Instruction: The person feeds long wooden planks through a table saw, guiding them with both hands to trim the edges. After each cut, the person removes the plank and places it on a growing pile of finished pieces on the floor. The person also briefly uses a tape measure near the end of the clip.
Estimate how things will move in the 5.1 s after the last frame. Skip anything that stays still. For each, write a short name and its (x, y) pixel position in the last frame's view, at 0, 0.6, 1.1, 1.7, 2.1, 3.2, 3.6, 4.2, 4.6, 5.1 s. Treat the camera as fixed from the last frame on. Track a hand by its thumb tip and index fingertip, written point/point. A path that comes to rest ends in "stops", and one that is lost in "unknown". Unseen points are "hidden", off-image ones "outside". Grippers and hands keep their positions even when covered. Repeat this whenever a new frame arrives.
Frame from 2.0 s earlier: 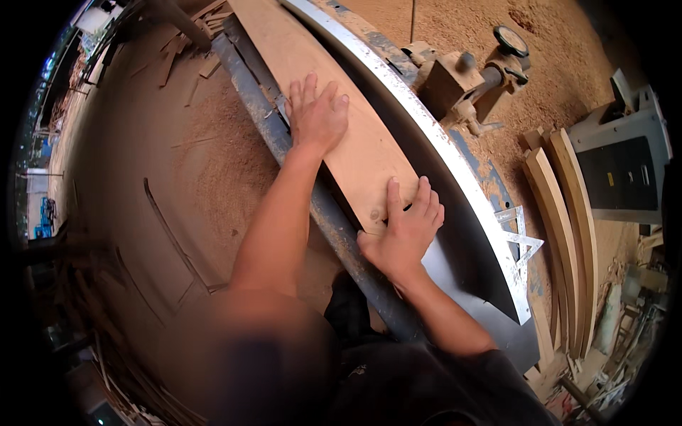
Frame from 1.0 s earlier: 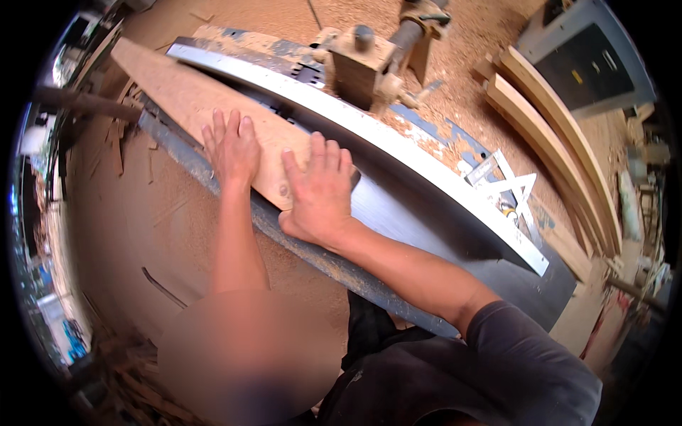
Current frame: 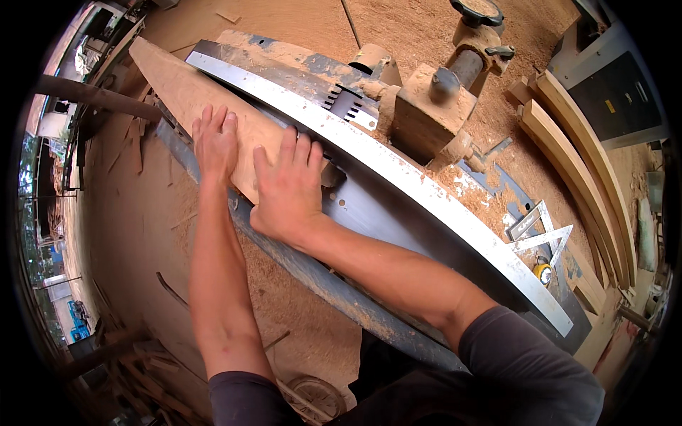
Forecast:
long wooden plank with a notched end: (202, 102) (183, 95) (168, 97) (166, 117) (247, 194) (489, 384) (509, 400) (548, 410) (552, 399) (544, 390)
left hand: (229, 115)/(221, 106) (214, 98)/(209, 91) (223, 98)/(218, 91) (238, 123)/(236, 113) (358, 223)/(337, 199) outside outside outside/(463, 424) (547, 406)/(538, 392) (550, 406)/(545, 395)
right hand: (266, 196)/(265, 149) (239, 168)/(240, 127) (251, 174)/(242, 118) (277, 210)/(264, 161) (400, 318)/(399, 280) (525, 385)/(544, 372) (530, 396)/(548, 383) (551, 412)/(566, 403) (558, 417)/(573, 407) (577, 403)/(570, 399)

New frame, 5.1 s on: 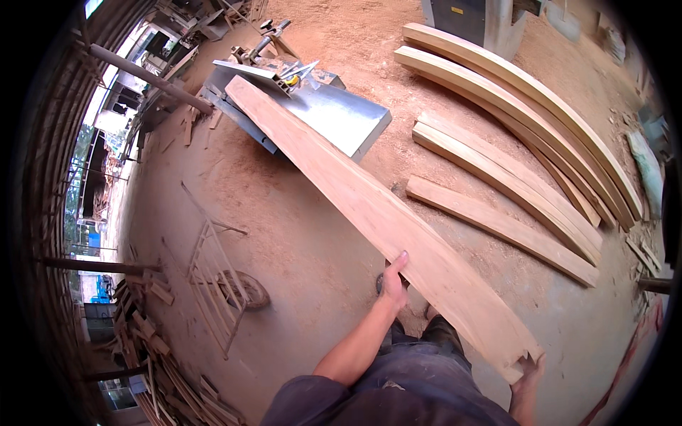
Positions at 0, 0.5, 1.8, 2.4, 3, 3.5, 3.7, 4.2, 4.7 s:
long wooden plank with a notched end: (386, 222) (373, 210) (352, 194) (351, 191) (336, 177) (320, 161) (301, 144) (286, 132) (277, 124)
left hand: (399, 249)/(402, 242) (338, 153)/(321, 144) (295, 126)/(284, 121) (281, 117)/(273, 113) (274, 110)/(266, 107) (271, 105)/(265, 103) (271, 100)/(265, 99) (263, 94)/(258, 93) (258, 91)/(253, 91)
right hand: (547, 352)/(531, 342) (544, 357)/(527, 348) (514, 321)/(499, 311) (507, 306)/(484, 298) (497, 289)/(475, 283) (494, 271)/(472, 267) (486, 261)/(463, 257) (470, 234)/(446, 232) (445, 215)/(424, 215)

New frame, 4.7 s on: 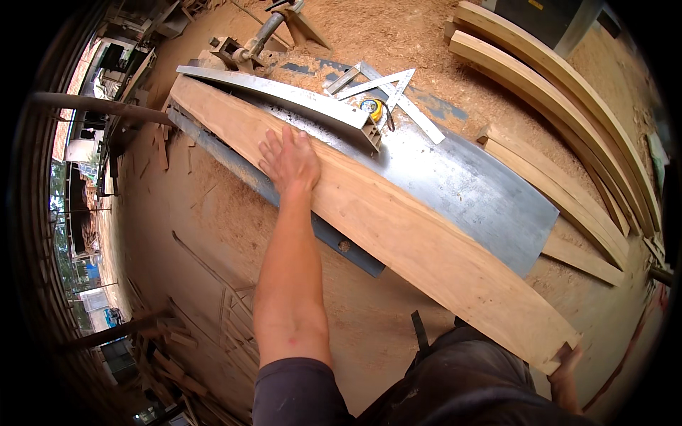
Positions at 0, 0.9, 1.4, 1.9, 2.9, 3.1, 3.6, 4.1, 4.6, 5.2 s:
long wooden plank with a notched end: (378, 218) (334, 215) (304, 174) (285, 154) (322, 187) (308, 183) (274, 155) (251, 140) (232, 127) (220, 114)
right hand: (580, 330)/(560, 322) (554, 333)/(542, 323) (544, 317)/(531, 306) (542, 302)/(535, 293) (462, 316)/(478, 280) (452, 300)/(465, 268) (402, 279)/(423, 238) (362, 255)/(385, 209) (314, 217)/(326, 172) (318, 220)/(314, 166)

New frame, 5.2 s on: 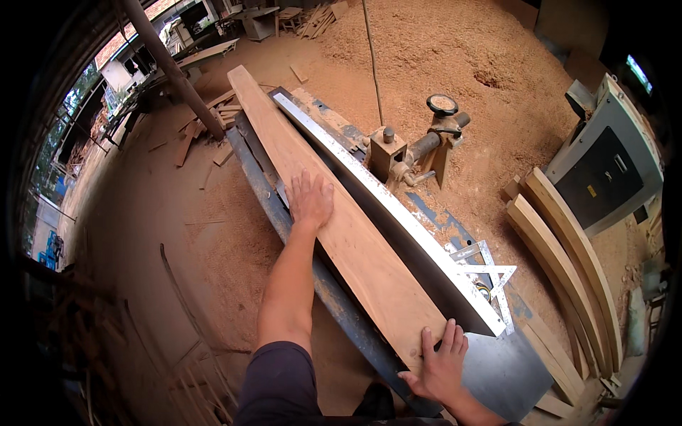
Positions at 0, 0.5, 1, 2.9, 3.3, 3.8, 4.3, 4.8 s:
long wooden plank with a notched end: (332, 213) (329, 210) (326, 200) (278, 146) (277, 138) (265, 125) (251, 109) (247, 106)
left hand: (328, 188)/(316, 176) (359, 242)/(345, 226) unknown
right hand: (407, 373)/(427, 333) (403, 362)/(420, 324) (389, 351)/(404, 310) (306, 209)/(313, 178) (299, 195)/(306, 167) (282, 172)/(290, 149) (275, 161)/(287, 138) (265, 156)/(278, 133)

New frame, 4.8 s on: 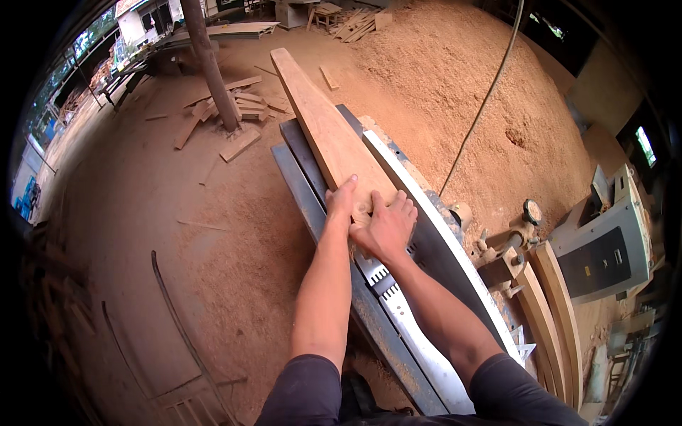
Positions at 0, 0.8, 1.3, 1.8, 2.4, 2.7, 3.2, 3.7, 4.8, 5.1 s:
long wooden plank with a notched end: (328, 133) (356, 268) (383, 395) outside outside outside outside outside outside outside
left hand: (353, 178)/(337, 190) (376, 340)/(356, 326) outside/(376, 425) outside outside outside outside outside outside outside
right hand: (359, 223)/(377, 195) (374, 395)/(401, 366) outside outside outside outside outside outside outside outside

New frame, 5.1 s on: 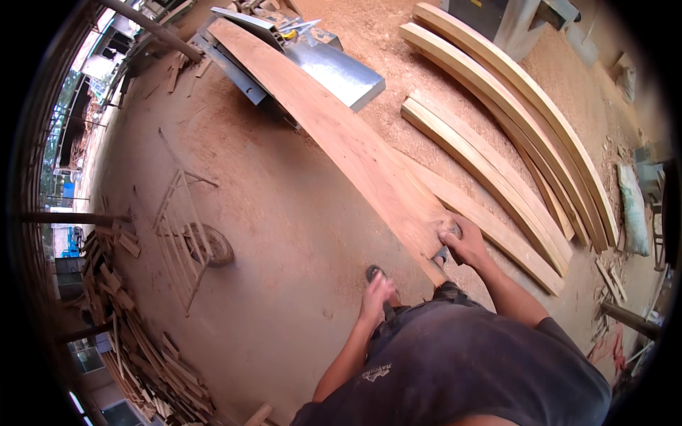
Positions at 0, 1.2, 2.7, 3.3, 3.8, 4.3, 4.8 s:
long wooden plank with a notched end: (336, 133) (333, 127) (316, 109) (323, 103) (344, 123) (327, 125) (303, 110)
left hand: (385, 283)/(381, 274) (370, 367)/(371, 365) (383, 257)/(369, 248) (437, 227)/(415, 221) (437, 234)/(416, 223) (425, 245)/(418, 228) (419, 239)/(436, 230)
right hand: (443, 237)/(445, 214) (441, 225)/(443, 221) (456, 242)/(440, 218) (468, 237)/(454, 227) (465, 227)/(452, 213) (448, 240)/(445, 220) (436, 262)/(453, 212)

